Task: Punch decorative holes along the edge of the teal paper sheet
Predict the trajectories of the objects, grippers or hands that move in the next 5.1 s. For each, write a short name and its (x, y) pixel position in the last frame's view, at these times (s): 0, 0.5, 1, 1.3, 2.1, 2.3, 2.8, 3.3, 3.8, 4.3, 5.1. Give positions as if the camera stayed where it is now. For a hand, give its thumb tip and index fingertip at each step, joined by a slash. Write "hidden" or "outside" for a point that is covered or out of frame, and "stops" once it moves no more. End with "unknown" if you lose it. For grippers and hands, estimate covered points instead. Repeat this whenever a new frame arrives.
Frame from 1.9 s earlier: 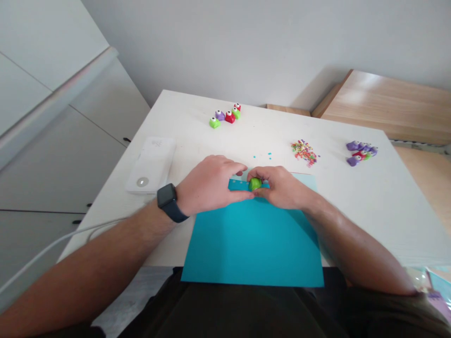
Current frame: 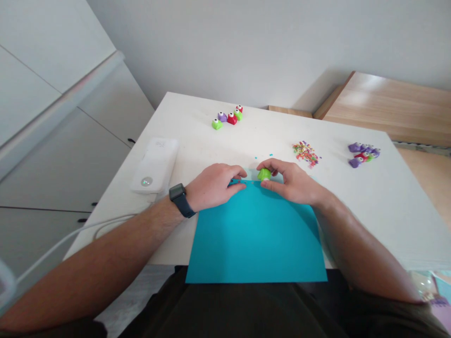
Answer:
green craft paper punch: (264, 176) (263, 176) (264, 178) (263, 178) (262, 178) (262, 177) (262, 178) (260, 181) stops
right hand: (263, 184)/(258, 172) (263, 185)/(257, 173) (263, 186)/(256, 174) (263, 186)/(257, 174) (262, 188)/(255, 175) (262, 187)/(255, 174) (262, 187)/(254, 174) (260, 190)/(253, 177) (260, 191)/(253, 180) (259, 191)/(253, 182) (258, 192)/(254, 185)

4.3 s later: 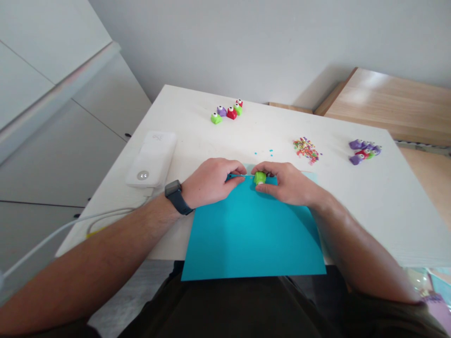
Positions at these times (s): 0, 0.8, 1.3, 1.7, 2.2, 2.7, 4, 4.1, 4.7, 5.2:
green craft paper punch: (259, 177) (260, 180) (260, 181) (259, 181) (259, 182) (258, 182) (262, 175) (263, 173) (283, 150) (287, 156)
left hand: (244, 179)/(245, 176) (245, 181)/(246, 177) (249, 186)/(246, 175) (261, 200)/(254, 178) (261, 198)/(255, 179) (260, 197)/(255, 181) (249, 187)/(252, 170) (248, 185)/(252, 170) (248, 181)/(249, 180) (247, 184)/(249, 183)
right hand: (259, 187)/(253, 178) (257, 188)/(253, 181) (257, 189)/(253, 182) (258, 189)/(253, 181) (260, 190)/(254, 183) (258, 190)/(253, 184) (261, 184)/(254, 173) (262, 181)/(256, 170) (283, 151)/(279, 143) (286, 158)/(283, 152)

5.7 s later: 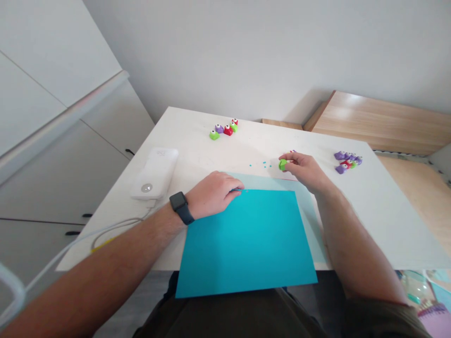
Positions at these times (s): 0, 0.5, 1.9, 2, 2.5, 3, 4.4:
green craft paper punch: (283, 165) (272, 172) (247, 186) (251, 181) (262, 174) (258, 173) (285, 160)
left hand: (242, 194)/(244, 193) (241, 200)/(241, 192) (240, 200)/(234, 177) (240, 200)/(234, 177) (240, 200)/(235, 179) (240, 200)/(235, 180) (239, 194)/(237, 191)
right hand: (282, 166)/(279, 163) (273, 162)/(265, 170) (249, 177)/(240, 186) (252, 173)/(246, 182) (262, 163)/(256, 172) (263, 161)/(255, 168) (286, 149)/(280, 156)

